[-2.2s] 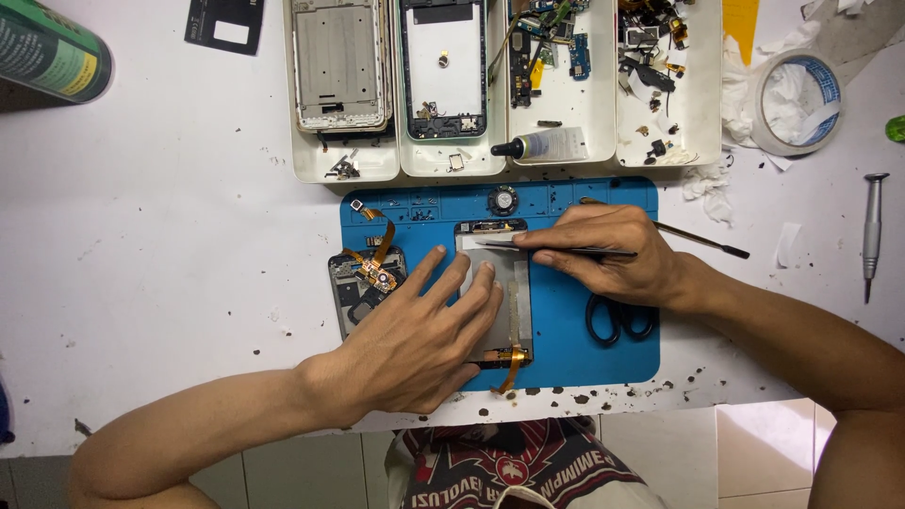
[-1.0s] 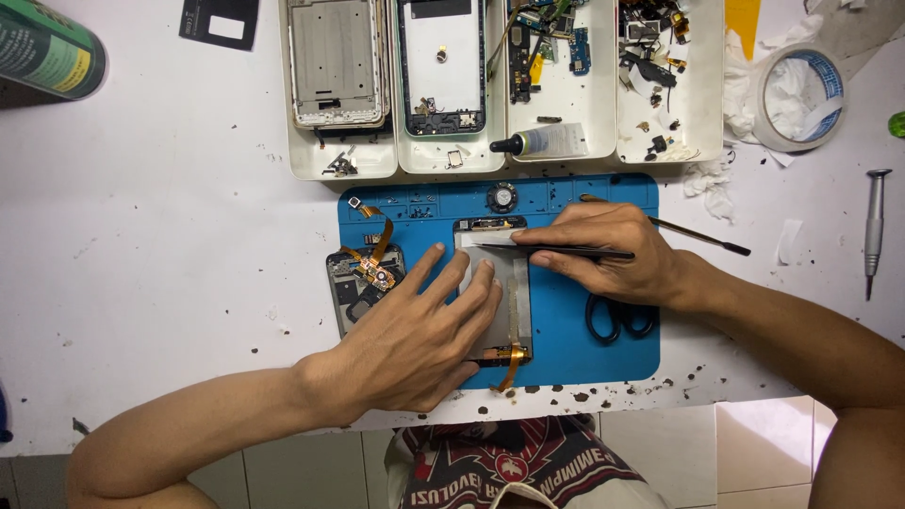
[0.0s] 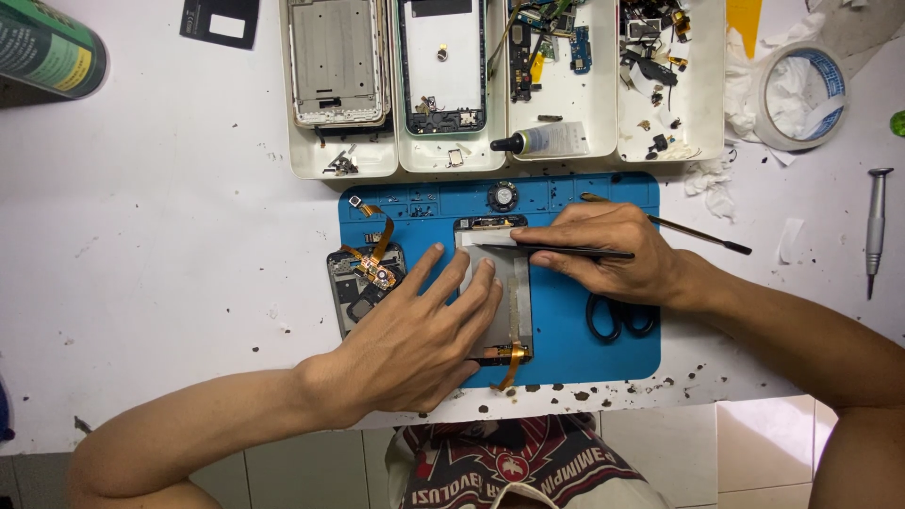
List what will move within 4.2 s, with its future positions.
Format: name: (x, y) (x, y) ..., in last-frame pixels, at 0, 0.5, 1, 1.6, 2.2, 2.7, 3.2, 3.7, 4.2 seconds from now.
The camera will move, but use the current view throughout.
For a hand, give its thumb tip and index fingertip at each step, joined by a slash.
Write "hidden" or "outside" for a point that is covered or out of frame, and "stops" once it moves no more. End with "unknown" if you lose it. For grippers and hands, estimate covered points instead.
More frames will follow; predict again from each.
right hand: (536, 262)/(519, 231) (535, 261)/(518, 226) (533, 258)/(517, 222) (532, 249)/(516, 212) (529, 251)/(514, 219) (528, 255)/(511, 221) (529, 261)/(513, 227) (529, 262)/(512, 229) (529, 263)/(511, 235)

